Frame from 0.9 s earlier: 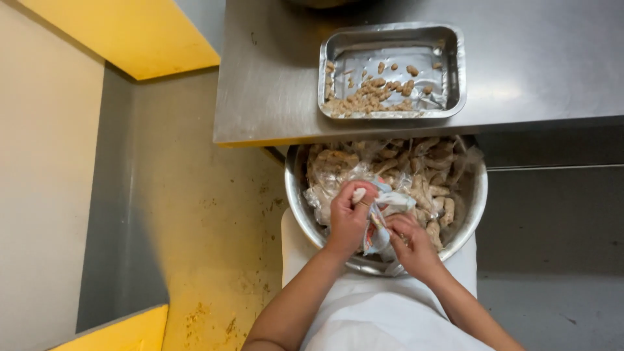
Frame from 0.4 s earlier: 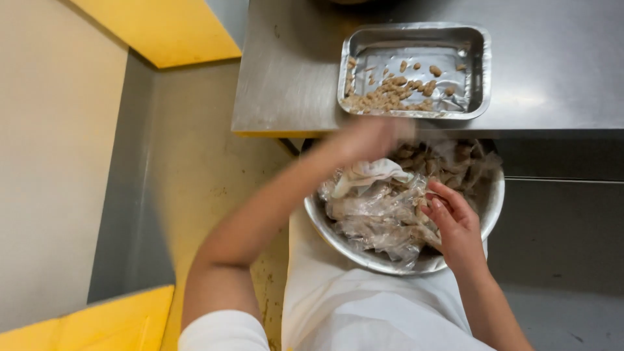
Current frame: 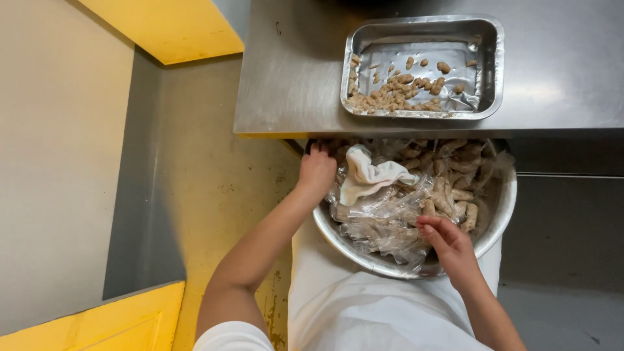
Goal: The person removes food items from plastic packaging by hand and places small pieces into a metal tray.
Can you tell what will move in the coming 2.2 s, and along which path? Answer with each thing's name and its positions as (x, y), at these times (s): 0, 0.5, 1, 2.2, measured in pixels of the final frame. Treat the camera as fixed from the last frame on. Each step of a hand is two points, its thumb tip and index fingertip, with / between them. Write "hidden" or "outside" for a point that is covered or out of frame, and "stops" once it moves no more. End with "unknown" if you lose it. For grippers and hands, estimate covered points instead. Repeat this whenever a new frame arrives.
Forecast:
left hand: (326, 172)/(328, 169) (316, 158)/(319, 145) (322, 155)/(327, 141) (308, 107)/(314, 97)
right hand: (427, 228)/(419, 221) (425, 236)/(418, 228) (432, 222)/(425, 216) (446, 165)/(443, 146)

